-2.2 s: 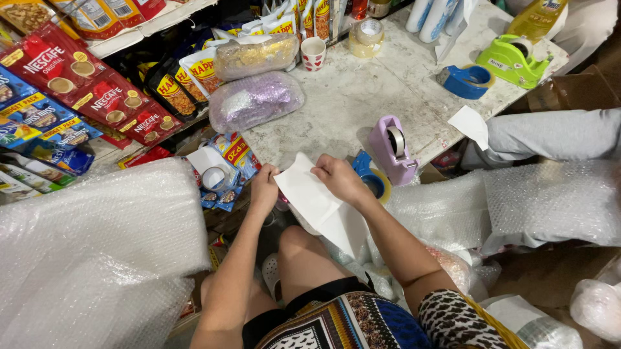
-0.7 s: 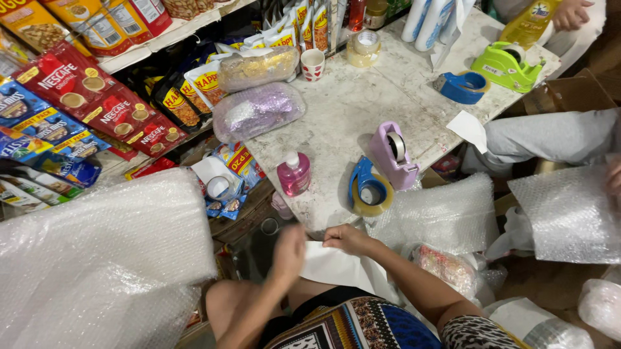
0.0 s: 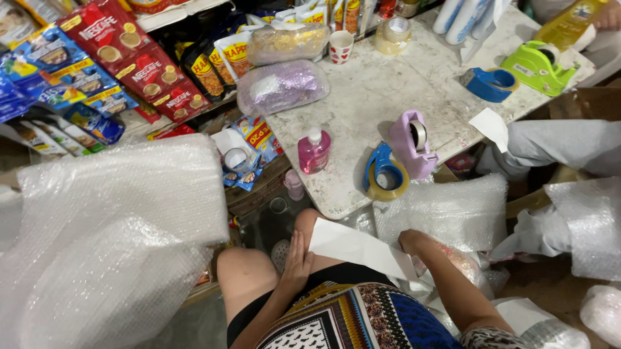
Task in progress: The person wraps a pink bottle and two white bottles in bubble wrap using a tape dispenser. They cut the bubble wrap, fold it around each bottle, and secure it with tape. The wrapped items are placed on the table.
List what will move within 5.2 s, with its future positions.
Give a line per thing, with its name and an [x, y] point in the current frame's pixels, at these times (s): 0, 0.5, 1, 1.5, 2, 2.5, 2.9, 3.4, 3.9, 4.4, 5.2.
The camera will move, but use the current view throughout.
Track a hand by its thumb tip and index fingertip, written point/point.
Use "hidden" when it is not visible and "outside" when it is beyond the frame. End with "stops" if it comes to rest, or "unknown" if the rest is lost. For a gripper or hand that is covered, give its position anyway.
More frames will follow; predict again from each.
pink pump bottle: [313, 152] [313, 152] [314, 149] [338, 165] [339, 174] stops
blue tape dispenser with clear tape: [385, 174] [385, 170] [393, 166] [410, 177] [389, 212] [384, 219] [391, 209] [375, 199] [377, 208] [383, 233] [381, 222]
left hand: [311, 252]/[301, 232] [289, 239]/[285, 234] [324, 165]/[293, 138] [347, 180]/[325, 152] [331, 199]/[341, 208] [337, 197]/[340, 196] [310, 110]/[307, 108] [327, 166]/[323, 164] [355, 154]/[339, 151] [352, 175]/[341, 153] [332, 193]/[336, 190]
right hand: [400, 245]/[401, 246] [363, 189]/[379, 182] [365, 187]/[382, 178] [410, 177]/[405, 183] [409, 230]/[395, 225] [399, 257]/[391, 239] [404, 250]/[393, 236] [381, 224]/[373, 221] [383, 242]/[377, 232] [374, 231]/[385, 229] [408, 236]/[398, 236]

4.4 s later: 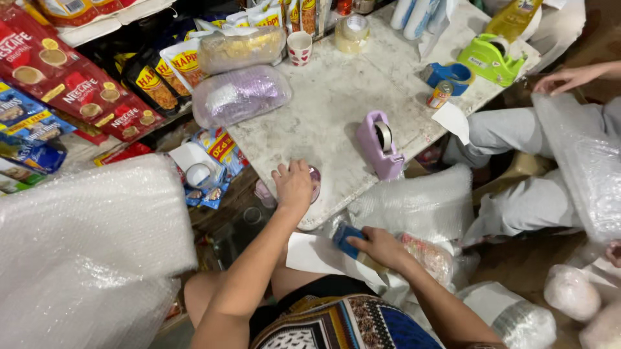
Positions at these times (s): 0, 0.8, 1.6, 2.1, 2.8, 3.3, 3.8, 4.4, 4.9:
pink pump bottle: [309, 183] [306, 179] [306, 179] [310, 183] [311, 178] [307, 182] [303, 186] [298, 162] [300, 126]
blue tape dispenser with clear tape: [353, 243] [348, 235] [352, 199] [350, 204] [359, 194] [352, 157] stops
left hand: [320, 180]/[306, 158] [299, 203]/[303, 199] [297, 155]/[276, 157] [304, 159]/[296, 143] [317, 167]/[302, 151] [307, 185]/[294, 164] [259, 254]/[249, 238] [227, 286]/[216, 278] [222, 288]/[215, 277]
right hand: [347, 236]/[359, 232] [378, 243]/[370, 242] [369, 200]/[362, 202] [367, 206]/[361, 208] [353, 204]/[367, 204] [308, 163]/[314, 144] [294, 173]/[298, 160] [290, 167]/[296, 145] [289, 123]/[299, 96]

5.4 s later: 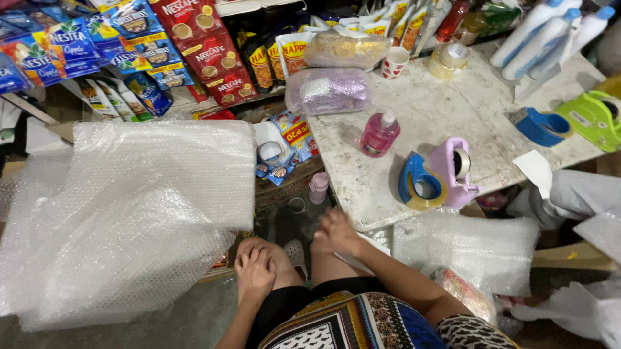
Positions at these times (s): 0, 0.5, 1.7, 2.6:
bubble wrap sheet: [121, 238] [121, 238] [198, 200] [348, 221]
left hand: [272, 260]/[267, 248] [238, 238]/[228, 224] [146, 296]/[135, 281] [387, 210]/[383, 212]
right hand: [315, 228]/[322, 204] [317, 237]/[316, 228] [318, 204]/[307, 203] [395, 219]/[391, 219]

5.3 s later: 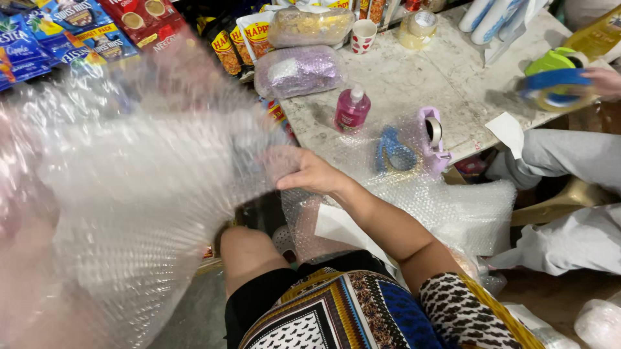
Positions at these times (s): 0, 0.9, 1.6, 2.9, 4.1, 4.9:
pink pump bottle: [351, 110] [351, 110] [351, 110] [351, 110] [351, 110] [359, 97]
bubble wrap sheet: [146, 194] [299, 171] [320, 153] [350, 187] [356, 188] [339, 199]
bubble wrap sheet: [364, 189] [364, 189] [364, 189] [364, 189] [378, 183] [356, 179]
left hand: outside/[17, 91] [199, 181]/[175, 150] [229, 153]/[223, 147] [272, 202]/[263, 191] [313, 212]/[303, 189] [281, 213]/[282, 203]
right hand: [283, 187]/[268, 147] [406, 134]/[407, 114] [412, 100]/[415, 94] [430, 191]/[431, 195] [414, 190]/[422, 176] [347, 114]/[364, 91]

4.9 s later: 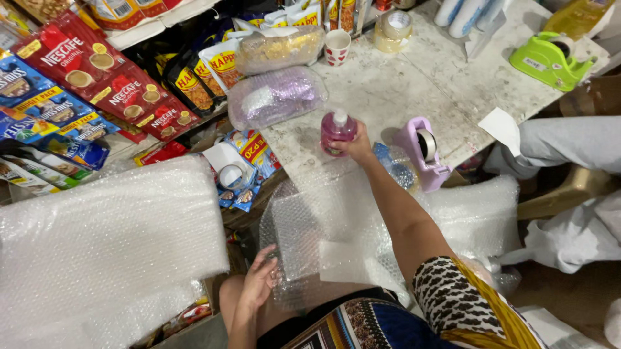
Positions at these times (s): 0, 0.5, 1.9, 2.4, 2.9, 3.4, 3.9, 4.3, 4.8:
pink pump bottle: [338, 134] [344, 130] [313, 270] [326, 276] [318, 286] [329, 284] [333, 283] [327, 296] [309, 269]
bubble wrap sheet: [335, 233] [323, 231] [321, 254] [332, 243] [334, 241] [337, 237] [340, 241] [319, 255] [303, 243]
bubble wrap sheet: [347, 238] [335, 235] [335, 291] [343, 282] [347, 292] [353, 281] [362, 296] [327, 316] [306, 276]
left hand: [276, 259]/[276, 245] [270, 261]/[257, 233] [296, 251]/[287, 233] [335, 250]/[308, 225] [346, 264]/[323, 237] [352, 273]/[328, 235] [349, 279]/[330, 236] [322, 260]/[313, 239] [279, 237]/[279, 234]
right hand: [329, 143]/[344, 115] [352, 135]/[356, 117] [314, 240]/[319, 237] [341, 218]/[327, 224] [300, 254]/[293, 240] [366, 199]/[374, 190] [380, 230]/[368, 215] [321, 243]/[313, 222] [284, 276]/[288, 266]

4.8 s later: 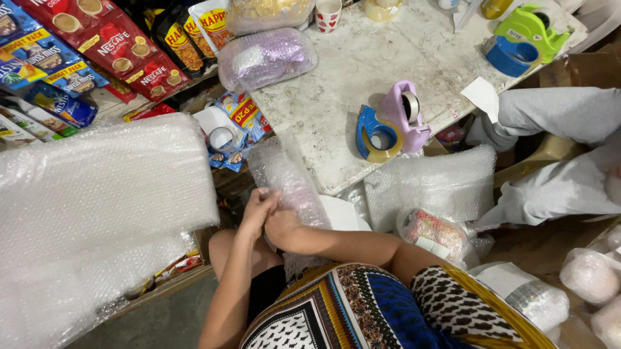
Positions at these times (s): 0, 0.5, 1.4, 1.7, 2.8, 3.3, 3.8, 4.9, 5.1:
pink pump bottle: [299, 206] [301, 201] [310, 195] [313, 187] [301, 190] [304, 180] [297, 200] [305, 187] [306, 194]
blue tape dispenser with clear tape: [377, 136] [377, 136] [377, 136] [377, 136] [340, 187] [358, 204] [321, 187] [380, 140] [379, 142]
bubble wrap sheet: [293, 199] [297, 194] [308, 195] [306, 193] [295, 195] [299, 187] [292, 200] [300, 193] [303, 201]
bubble wrap sheet: [295, 201] [299, 196] [310, 195] [308, 193] [297, 195] [301, 187] [293, 200] [302, 193] [304, 201]
left hand: [270, 191]/[271, 191] [288, 194]/[286, 189] [317, 201]/[314, 183] [316, 214]/[310, 188] [306, 203]/[299, 186] [300, 202]/[285, 180] [306, 221]/[293, 205] [306, 215]/[303, 188] [290, 192]/[285, 180]
right hand: [275, 228]/[279, 220] [290, 242]/[283, 219] [326, 206]/[311, 200] [345, 196]/[326, 165] [358, 183]/[346, 179] [353, 211]/[359, 203] [332, 168]/[324, 176] [361, 158]/[375, 149] [343, 182]/[346, 180]

